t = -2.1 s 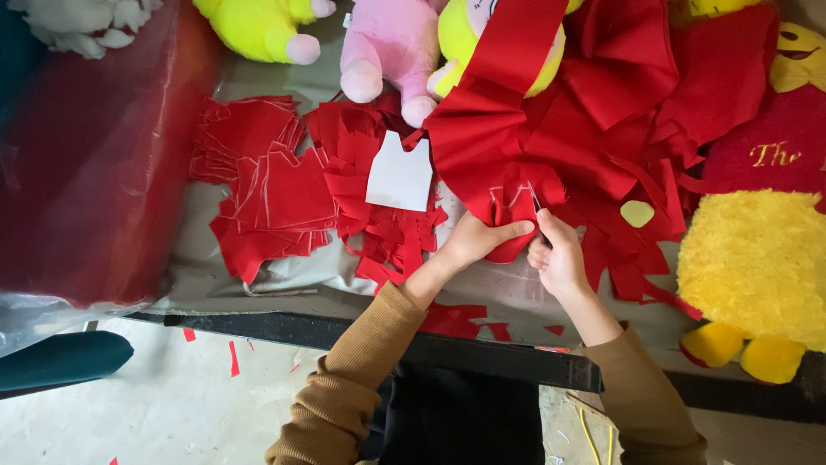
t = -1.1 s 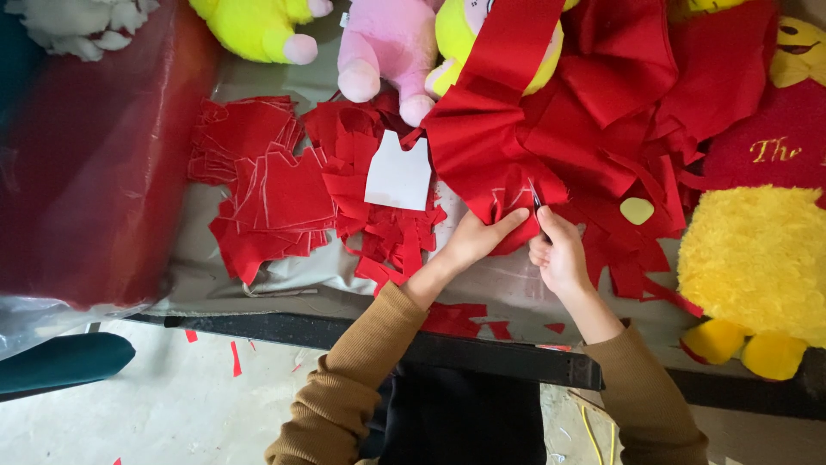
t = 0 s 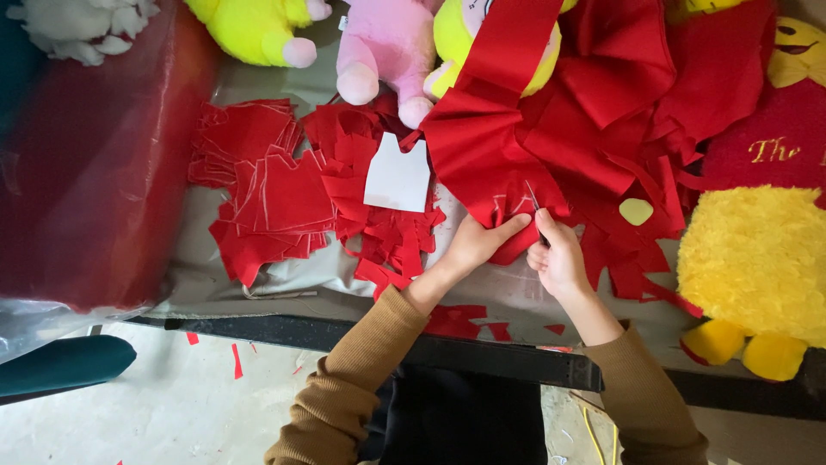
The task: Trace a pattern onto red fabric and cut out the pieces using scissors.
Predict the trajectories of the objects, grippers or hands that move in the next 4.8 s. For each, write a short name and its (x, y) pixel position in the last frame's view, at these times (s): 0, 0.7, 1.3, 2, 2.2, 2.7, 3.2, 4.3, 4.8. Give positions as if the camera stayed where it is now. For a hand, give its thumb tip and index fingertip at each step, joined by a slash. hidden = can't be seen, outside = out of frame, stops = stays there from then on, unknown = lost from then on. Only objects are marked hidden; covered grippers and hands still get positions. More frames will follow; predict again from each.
red fabric piece with chalk outline: (514, 225) (510, 231) (501, 234) (503, 232) (506, 234) (506, 234) (501, 238) (493, 241) (492, 241)
left hand: (536, 219)/(510, 205) (526, 212)/(510, 202) (519, 212)/(498, 205) (524, 210)/(503, 199) (531, 212)/(510, 201) (528, 213)/(507, 200) (518, 216)/(508, 199) (514, 229)/(508, 220) (514, 231)/(507, 223)
right hand: (542, 210)/(543, 241) (543, 204)/(550, 236) (537, 209)/(525, 235) (532, 215)/(529, 244) (534, 213)/(531, 239) (534, 214)/(531, 237) (547, 211)/(536, 232) (538, 214)/(534, 243) (541, 218)/(534, 239)

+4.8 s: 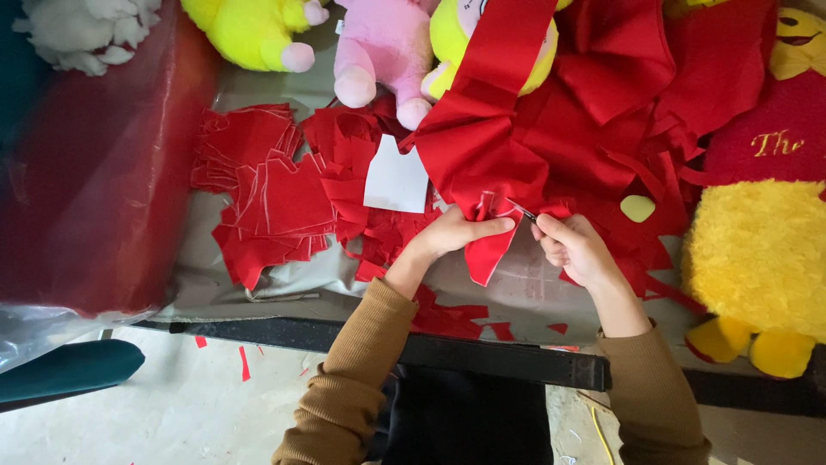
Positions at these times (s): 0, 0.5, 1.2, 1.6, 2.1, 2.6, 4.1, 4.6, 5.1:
small black-handled scissors: (530, 216) (531, 217) (539, 214) (521, 247) (540, 227) (535, 228) (527, 226) stops
red fabric piece with chalk outline: (490, 240) (491, 240) (488, 227) (472, 210) (477, 234) (481, 241) (484, 237) stops
left hand: (513, 229)/(505, 221) (513, 230)/(505, 221) (509, 196)/(490, 196) (473, 183)/(464, 192) (501, 200)/(485, 199) (510, 226)/(484, 210) (490, 209)/(487, 208) (495, 213)/(489, 202) (503, 219)/(492, 208)
right hand: (540, 216)/(534, 237) (542, 218)/(539, 239) (551, 216)/(544, 239) (526, 230)/(531, 280) (550, 221)/(549, 252) (542, 219)/(532, 249) (536, 224)/(536, 249) (537, 224)/(540, 250) (534, 226)/(532, 252)

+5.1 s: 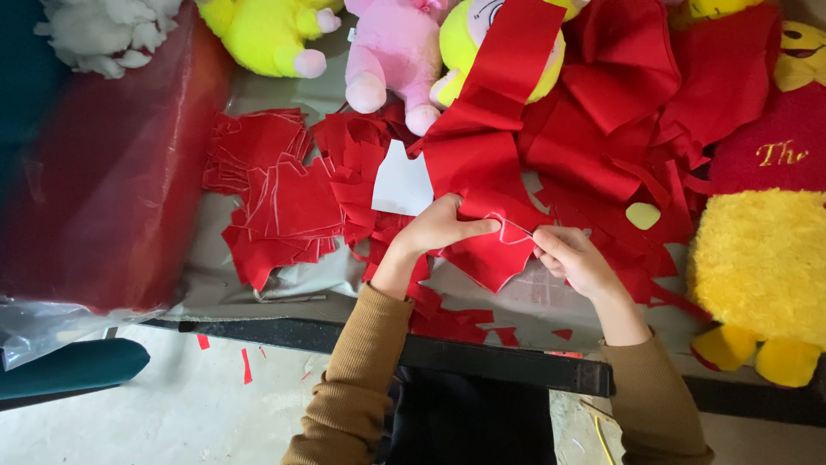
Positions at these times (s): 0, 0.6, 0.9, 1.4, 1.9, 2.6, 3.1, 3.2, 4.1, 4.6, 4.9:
red fabric piece with chalk outline: (493, 245) (499, 254) (499, 260) (500, 256) (503, 258) (503, 262) (510, 256) (515, 259) stops
left hand: (508, 224)/(497, 214) (502, 238)/(502, 227) (506, 248)/(508, 239) (501, 242)/(507, 231) (505, 241)/(510, 234) (509, 250)/(514, 244) (510, 239)/(517, 230) (512, 240)/(517, 234) (508, 238)/(514, 234) (510, 236)/(516, 232) (519, 250)/(525, 240)

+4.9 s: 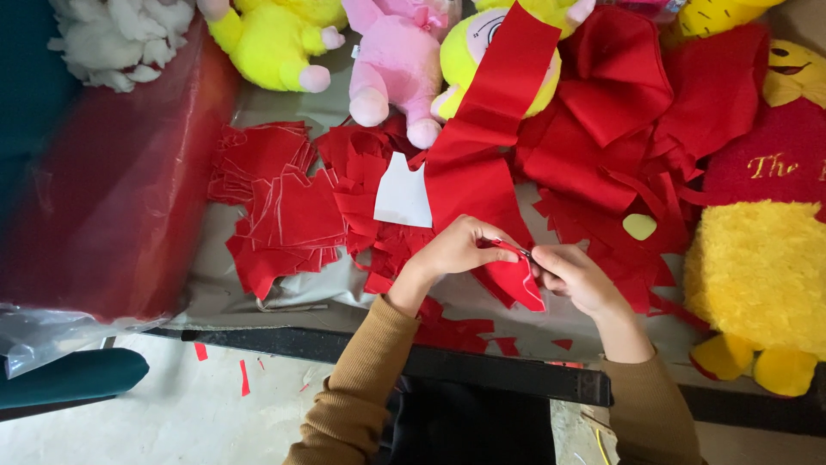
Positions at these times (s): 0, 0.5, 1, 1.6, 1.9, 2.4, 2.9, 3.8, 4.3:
small black-handled scissors: (528, 254) (525, 257) (522, 253) (578, 217) (656, 205) (601, 210) (605, 219) (592, 217) (569, 222)
red fabric piece with chalk outline: (514, 274) (514, 278) (513, 278) (520, 230) (582, 213) (553, 264) (534, 267) (521, 250) (494, 259)
left hand: (518, 259)/(524, 250) (516, 263)/(522, 258) (512, 263)/(514, 259) (492, 198)/(473, 169) (515, 242)/(513, 246) (528, 250)/(518, 199) (522, 241)/(522, 233) (498, 224)/(507, 204) (512, 244)/(518, 207)
right hand: (536, 251)/(534, 278) (526, 256)/(532, 280) (535, 253)/(544, 280) (538, 227)/(560, 227) (608, 208)/(628, 219) (570, 238)/(588, 230) (568, 235)/(586, 240) (562, 231)/(578, 238) (526, 248)/(550, 237)

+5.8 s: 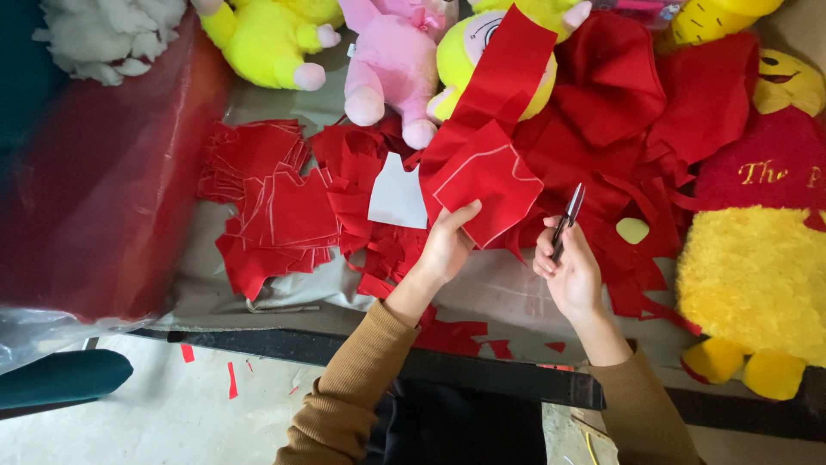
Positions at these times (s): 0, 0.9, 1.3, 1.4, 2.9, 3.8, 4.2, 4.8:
small black-handled scissors: (567, 220) (581, 226) (613, 232) (613, 232) (592, 224) (587, 213) (534, 227) (522, 233)
red fabric piece with chalk outline: (485, 185) (514, 198) (534, 242) (535, 245) (532, 214) (521, 211) (474, 172) (489, 183)
left hand: (480, 200)/(477, 180) (462, 189)/(499, 187) (482, 208)/(511, 225) (499, 225)/(515, 227) (474, 206)/(534, 203) (536, 238)/(519, 216) (495, 201)/(482, 195) (507, 225)/(488, 216)
right hand: (571, 230)/(550, 222) (551, 234)/(558, 234) (589, 241)/(590, 239) (591, 241)/(590, 239) (573, 210)/(557, 212) (540, 235)/(544, 237) (538, 237)/(521, 231) (529, 243)/(511, 242)

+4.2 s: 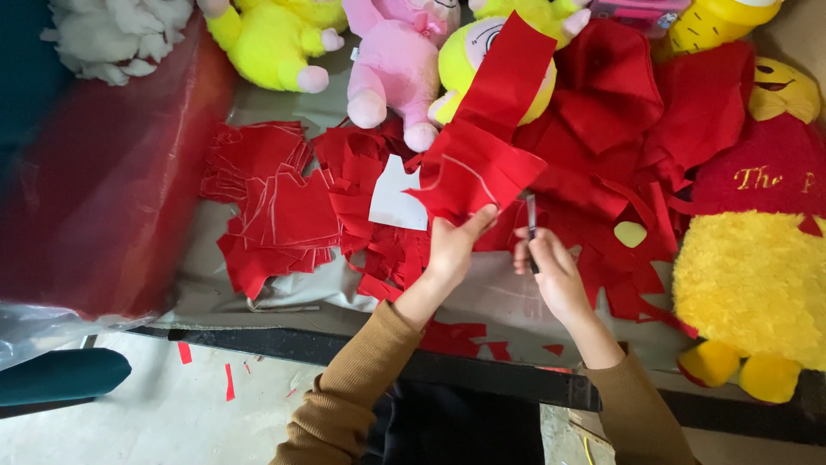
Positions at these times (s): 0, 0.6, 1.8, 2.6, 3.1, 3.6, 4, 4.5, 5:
red fabric piece with chalk outline: (474, 174) (488, 186) (491, 186) (500, 189) (496, 191) (494, 192) (486, 199) stops
left hand: (494, 203)/(481, 198) (505, 228)/(487, 218) (507, 228)/(487, 218) (516, 227)/(498, 220) (519, 229)/(503, 221) stops
right hand: (536, 239)/(520, 233) (527, 246)/(509, 244) (531, 244)/(516, 251) (532, 243)/(520, 249) (534, 243)/(520, 249) (533, 243)/(523, 253) (534, 243)/(530, 257) (534, 243)/(536, 259) (531, 245)/(522, 252)

